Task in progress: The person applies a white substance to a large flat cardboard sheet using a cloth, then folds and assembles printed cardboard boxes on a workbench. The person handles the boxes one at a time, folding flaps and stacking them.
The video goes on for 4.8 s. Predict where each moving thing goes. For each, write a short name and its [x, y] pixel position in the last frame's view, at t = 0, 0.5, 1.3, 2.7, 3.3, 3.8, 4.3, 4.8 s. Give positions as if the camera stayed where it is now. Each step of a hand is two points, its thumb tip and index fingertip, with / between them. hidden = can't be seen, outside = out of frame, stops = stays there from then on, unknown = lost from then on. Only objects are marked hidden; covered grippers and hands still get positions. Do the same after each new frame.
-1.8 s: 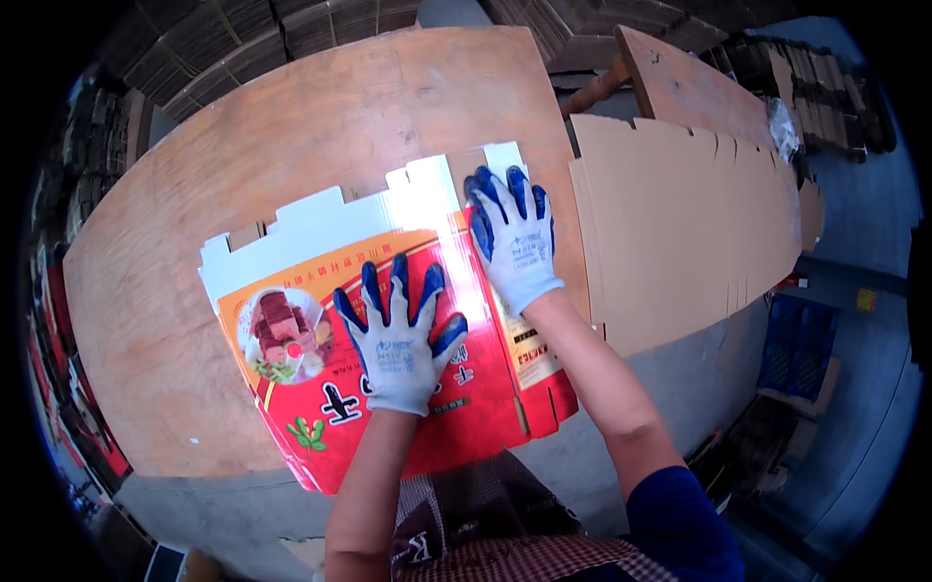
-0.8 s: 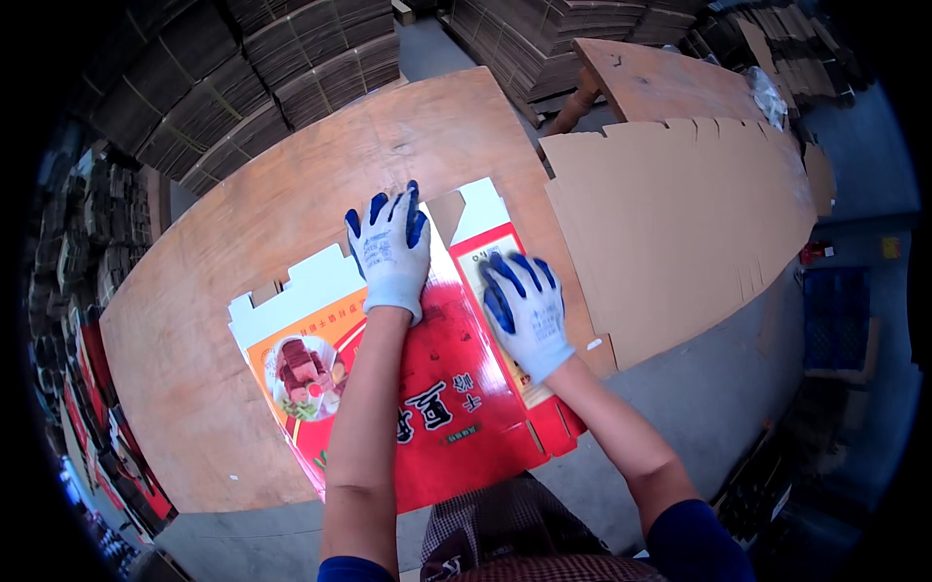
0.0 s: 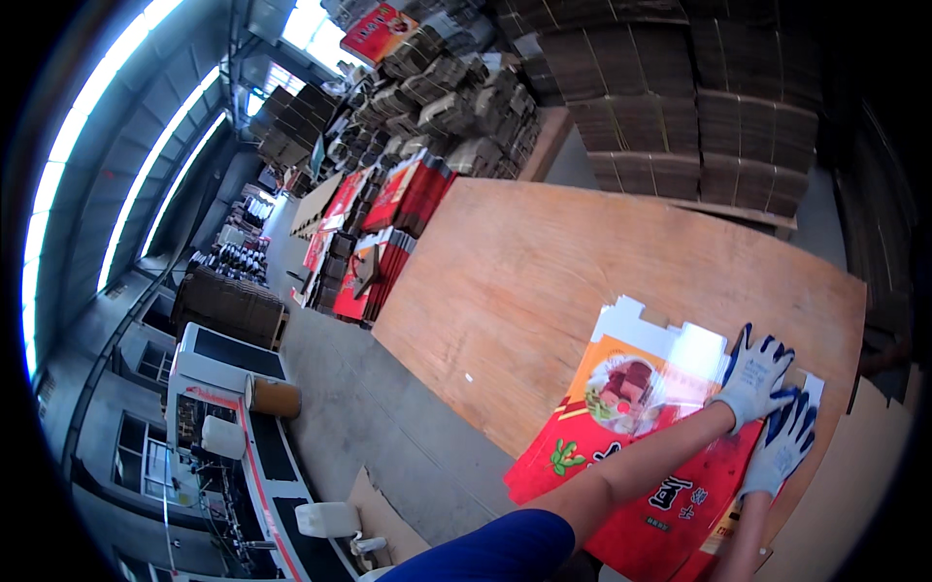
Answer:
red printed cardboard box: [845, 487] [845, 487] hidden [668, 454] [684, 459] [683, 441] [672, 439] [670, 441]
left hand: [786, 399]/[786, 356] [787, 399]/[791, 349] [641, 460]/[658, 420] [587, 382]/[585, 343] [703, 470]/[721, 429] stops
right hand: [775, 416]/[798, 394] [728, 499]/[759, 485] [729, 575]/[780, 542] [648, 566]/[682, 554] [781, 554]/[786, 542] [774, 429]/[789, 403] [761, 425]/[771, 404] [757, 438]/[776, 414]

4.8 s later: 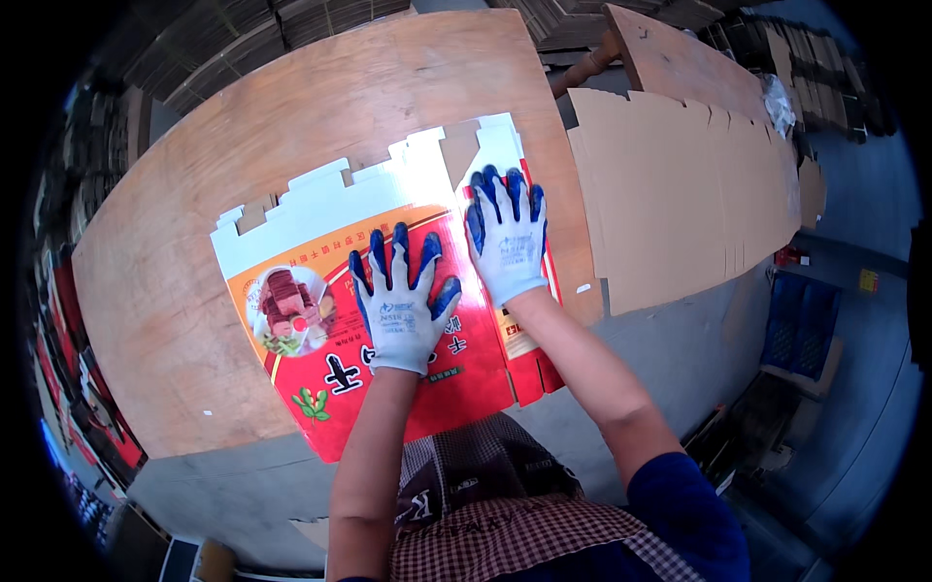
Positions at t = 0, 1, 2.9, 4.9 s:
red printed cardboard box: [390, 291] [404, 285] [398, 289] [310, 337]
red printed cardboard box: [692, 192] [692, 192] [692, 192] [542, 236]
left hand: [451, 289]/[430, 245] [286, 332]/[244, 325] [462, 237]/[465, 203] [358, 306]/[387, 277]
right hand: [472, 219]/[474, 184] [595, 307]/[614, 244] [473, 267]/[474, 239] [739, 404]/[767, 340]

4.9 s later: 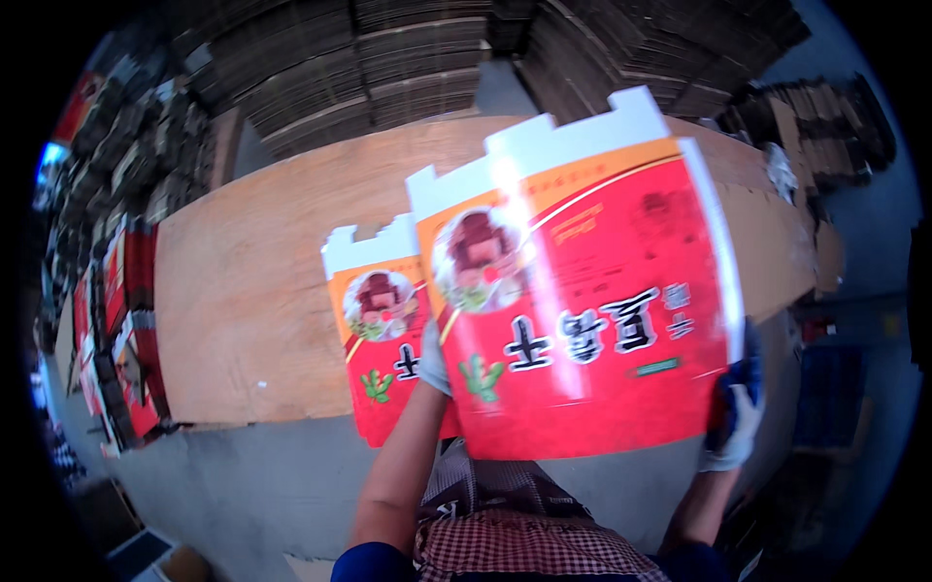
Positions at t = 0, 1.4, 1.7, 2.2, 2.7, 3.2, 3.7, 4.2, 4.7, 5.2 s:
red printed cardboard box: [575, 284] [464, 314] [460, 318] [457, 314] [462, 321] [462, 322] [462, 322] [462, 322] [462, 322] hidden
red printed cardboard box: [769, 247] [769, 247] [769, 247] [769, 247] [769, 247] [707, 250] [704, 257] [522, 311] [431, 303] [488, 288]
left hand: [435, 314]/[459, 300] [518, 324]/[507, 286] [517, 321]/[504, 283] [516, 318]/[503, 283] [508, 314]/[496, 275] [374, 341]/[343, 314] [381, 340]/[346, 317] [378, 339]/[362, 316] [373, 345]/[352, 322] [415, 334]/[393, 304]
right hand: [730, 381]/[747, 332] [548, 257]/[548, 223] [529, 261]/[527, 231] [520, 255]/[523, 224] [558, 395]/[570, 363] [620, 324]/[637, 287] [690, 310]/[700, 278] [658, 344]/[655, 328] [576, 372]/[571, 356] [539, 394]/[538, 377]

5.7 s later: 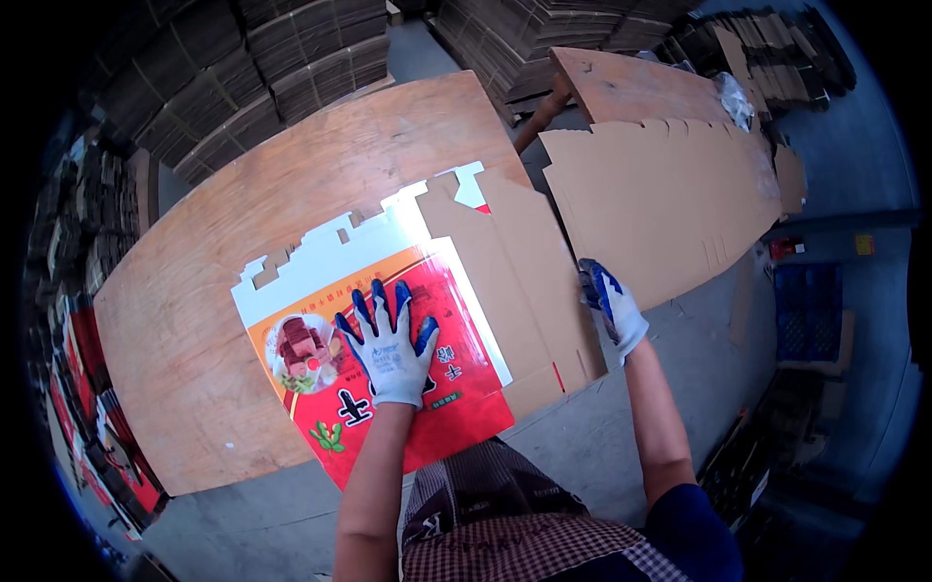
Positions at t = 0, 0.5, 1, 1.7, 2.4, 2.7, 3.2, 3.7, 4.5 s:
red printed cardboard box: [408, 332] [392, 324] [389, 325] [388, 334] [407, 328] [410, 327] [405, 319] [400, 322] [410, 327]
left hand: [430, 327]/[400, 287] [435, 332]/[404, 295] [434, 331]/[400, 292] [426, 326]/[392, 288] [301, 357]/[257, 369] [319, 353]/[271, 359] [436, 317]/[409, 283] [433, 324]/[406, 287] [361, 368]/[330, 338]
right hand: [595, 273]/[583, 266] [457, 251]/[445, 210] [454, 255]/[439, 228] [455, 262]/[453, 229] [503, 271]/[525, 243] [487, 278]/[509, 242] [460, 278]/[462, 247] [421, 281]/[432, 238] [573, 281]/[588, 246]

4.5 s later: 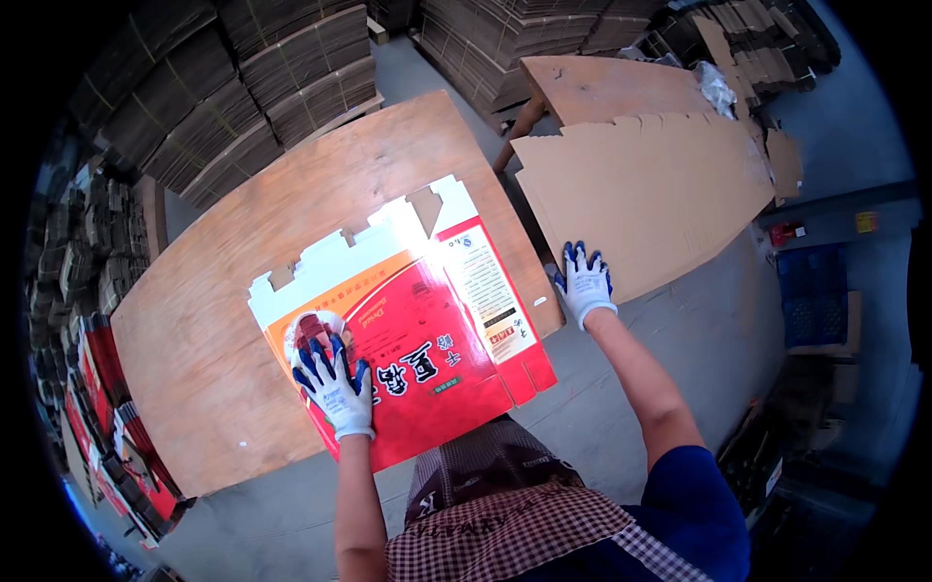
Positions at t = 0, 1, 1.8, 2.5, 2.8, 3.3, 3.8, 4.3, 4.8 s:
red printed cardboard box: [648, 196] [397, 337] [409, 326] [398, 335] [398, 336] [401, 331] [421, 331] [402, 331] [406, 338]
left hand: [362, 366]/[333, 340] [300, 376]/[287, 354] [437, 321]/[411, 287] [446, 323]/[422, 293] [447, 321]/[424, 292] [441, 321]/[415, 284] [440, 316]/[414, 281] [440, 316]/[414, 283] [444, 322]/[419, 291]
right hand: [558, 277]/[570, 244] [508, 351]/[517, 313] [571, 250]/[551, 253] [441, 240]/[434, 224] [442, 243]/[433, 225] [490, 343]/[491, 314] [587, 275]/[587, 243] [473, 259]/[467, 225] [447, 263]/[442, 232]

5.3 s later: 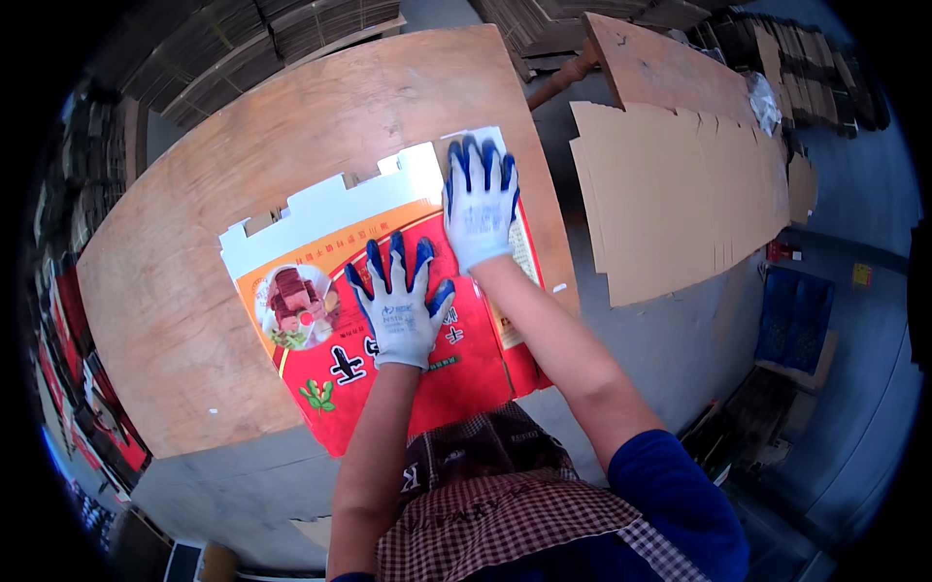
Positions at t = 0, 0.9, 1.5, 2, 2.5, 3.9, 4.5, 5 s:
red printed cardboard box: [684, 196] [684, 196] [684, 196] [701, 205] [706, 221] [419, 297] [398, 296] [394, 297]
left hand: [447, 293]/[424, 249] [483, 260]/[469, 216] [476, 307]/[461, 264] [492, 339]/[472, 280] [500, 340]/[482, 276] [476, 279]/[454, 236] [465, 279]/[448, 241] [461, 276]/[441, 239]
right hand: [449, 186]/[455, 146] [477, 356]/[481, 321] [522, 324]/[525, 290] [580, 254]/[599, 222] [862, 384]/[863, 333] [610, 256]/[606, 244] [465, 199]/[458, 172] [458, 205]/[449, 177]

